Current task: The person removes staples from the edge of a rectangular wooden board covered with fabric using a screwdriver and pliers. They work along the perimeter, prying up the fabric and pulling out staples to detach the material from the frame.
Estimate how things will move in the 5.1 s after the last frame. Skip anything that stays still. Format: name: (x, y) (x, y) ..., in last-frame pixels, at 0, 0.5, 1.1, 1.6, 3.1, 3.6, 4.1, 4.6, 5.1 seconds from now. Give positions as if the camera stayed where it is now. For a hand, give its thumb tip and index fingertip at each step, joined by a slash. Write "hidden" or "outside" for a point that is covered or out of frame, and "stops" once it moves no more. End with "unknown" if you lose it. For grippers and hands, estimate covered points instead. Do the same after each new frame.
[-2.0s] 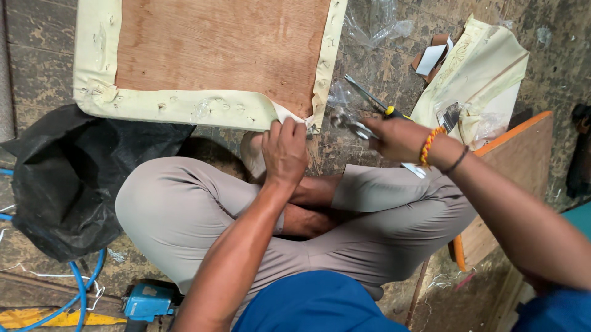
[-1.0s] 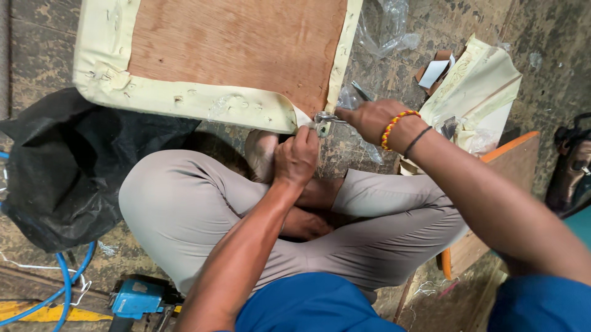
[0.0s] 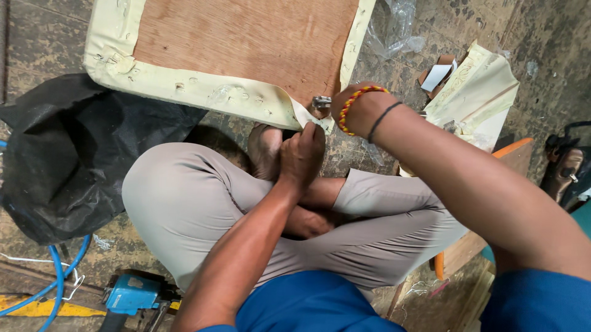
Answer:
metal pincer pliers: (327, 103) (370, 104) (374, 169) (366, 146) (402, 97) stops
screwdriver with black and yellow handle: (370, 91) (370, 91) (370, 91) (370, 91) (436, 164) (335, 188) (341, 187) (331, 187) (340, 188)
left hand: (314, 135)/(315, 137) (317, 131)/(314, 133) (315, 116)/(322, 115) (311, 117)/(314, 114) (320, 125)/(306, 112) (308, 129)/(301, 116) (285, 114)/(292, 113) (287, 112)/(294, 109) (289, 111)/(296, 109)
right hand: (351, 120)/(355, 116) (379, 122)/(372, 106) (367, 172)/(354, 157) (366, 164)/(358, 147) (410, 172)/(406, 163) (334, 205)/(328, 184) (342, 200)/(333, 181) (331, 202)/(325, 181) (335, 207)/(338, 182)

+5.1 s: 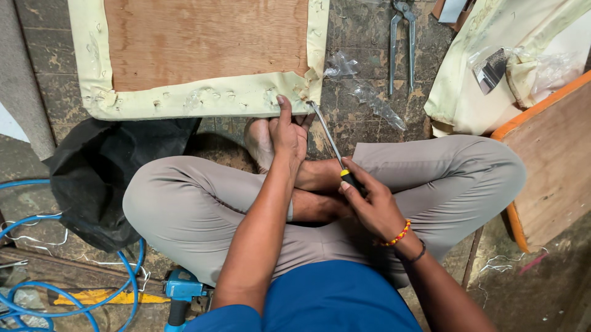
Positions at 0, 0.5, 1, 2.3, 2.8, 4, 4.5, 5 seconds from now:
wooden board with cream fabric edging: (203, 32) (202, 32) (201, 27) (186, 7) outside outside (195, 13) (195, 16)
metal pincer pliers: (402, 42) (402, 42) (402, 42) (402, 42) (402, 42) (402, 42) (398, 27) (407, 24)
screwdriver with black and yellow handle: (342, 166) (345, 159) (321, 167) (378, 127) (376, 103) (431, 30) (428, 25) (428, 26)
left hand: (279, 97)/(293, 91) (280, 93)/(290, 88) (280, 88)/(290, 81) (272, 84)/(281, 76) (333, 94)/(340, 99) (212, 61)/(205, 54) (285, 86)/(295, 73) (277, 100)/(283, 96)
right hand: (345, 187)/(345, 159) (350, 181)/(345, 157) (320, 185)/(327, 163) (388, 138)/(377, 121) (371, 125)/(379, 100) (424, 42)/(442, 26) (386, 55)/(417, 32) (399, 48)/(421, 29)

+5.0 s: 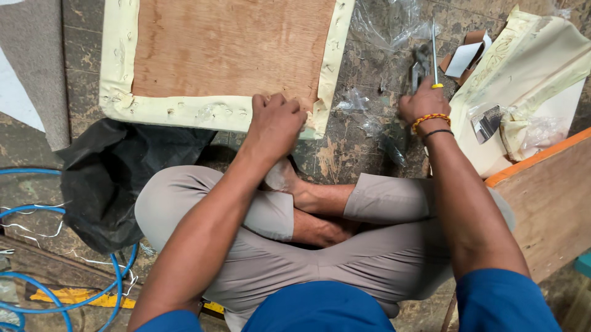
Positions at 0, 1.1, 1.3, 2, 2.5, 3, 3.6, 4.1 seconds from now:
wooden board with cream fabric edging: (229, 41) (232, 64) (233, 64) (237, 64) (237, 63) (224, 56) stops
metal pincer pliers: (418, 76) (334, 157) (329, 164) (305, 160) (309, 150) (290, 127) (301, 140) (332, 157)
left hand: (291, 125)/(298, 122) (317, 109)/(315, 105) (314, 105)/(314, 104) (308, 90)/(314, 94) (296, 75)/(302, 84) (281, 53)/(267, 58) (282, 62)/(267, 60) (270, 56)/(255, 58)
right hand: (407, 93)/(428, 79) (349, 169)/(337, 161) (343, 185)/(340, 162) (321, 164)/(310, 156) (330, 166)/(324, 151) (311, 132)/(318, 127) (324, 153)/(323, 144) (349, 174)/(345, 149)

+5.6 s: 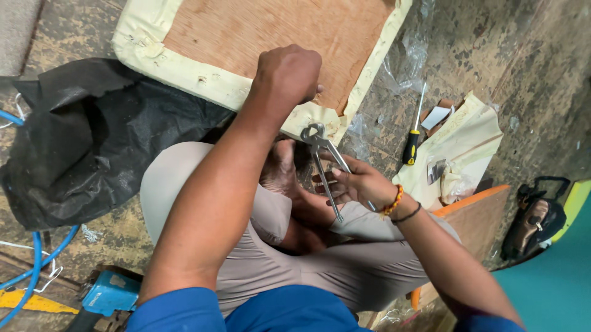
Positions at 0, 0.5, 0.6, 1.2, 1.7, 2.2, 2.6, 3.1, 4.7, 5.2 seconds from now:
wooden board with cream fabric edging: (268, 39) (269, 40) (267, 39) (270, 38) (276, 36) (289, 16) (407, 18) (466, 16) (522, 14) (528, 7)
metal pincer pliers: (329, 162) (334, 152) (335, 149) (336, 175) (326, 166) (334, 152) (317, 146) (323, 149) (319, 126) (308, 128)
left hand: (318, 88)/(305, 77) (321, 83)/(310, 76) (321, 83)/(310, 74) (315, 53)/(296, 37) outside/(112, 29) outside outside outside outside unknown
right hand: (337, 173)/(322, 157) (341, 155)/(322, 147) (343, 151)/(325, 148) (338, 185)/(330, 169) (335, 175)/(320, 160) (340, 151)/(320, 152) (327, 163)/(315, 150) (328, 164)/(316, 143) (325, 140)/(317, 116) (311, 143)/(305, 121)

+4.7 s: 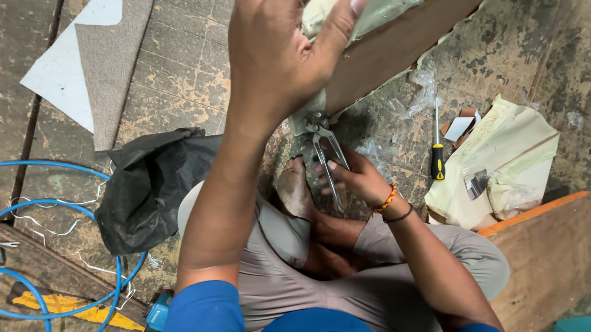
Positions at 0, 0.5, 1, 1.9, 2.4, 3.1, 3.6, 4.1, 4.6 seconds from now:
wooden board with cream fabric edging: (379, 44) (382, 39) (386, 34) (389, 38) (389, 35) (389, 38) (393, 33) (396, 29) (408, 27)
metal pincer pliers: (326, 153) (321, 157) (331, 154) (314, 160) (331, 151) (322, 157) (323, 153) (330, 150) (337, 157)
right hand: (332, 164)/(325, 145) (324, 170)/(318, 151) (337, 163)/(321, 145) (315, 170)/(314, 162) (339, 163)/(324, 146) (324, 171)/(318, 156) (326, 170)/(321, 156) (337, 166)/(326, 144) (347, 167)/(327, 148)

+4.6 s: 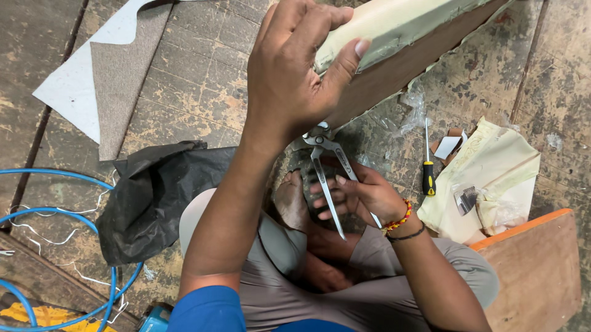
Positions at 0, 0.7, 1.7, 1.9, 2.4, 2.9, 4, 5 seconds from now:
wooden board with cream fabric edging: (397, 55) (389, 56) (401, 47) (400, 49) (412, 46) (415, 47) (413, 43) (432, 38)
metal pincer pliers: (334, 171) (318, 163) (323, 158) (322, 170) (333, 175) (338, 174) (328, 172) (340, 167)
left hand: (363, 41)/(342, 20) (348, 33)/(334, 9) (359, 42)/(340, 19) (359, 43)/(340, 22) (365, 48)/(347, 21) (369, 53)/(350, 23) (362, 47)/(344, 20) (331, 49)/(342, 25)
right hand: (343, 179)/(324, 162) (314, 176)/(309, 174) (318, 176)/(313, 164) (326, 191)/(317, 168) (343, 185)/(322, 161) (350, 179)/(325, 156) (334, 181)/(315, 163) (355, 179)/(329, 153)

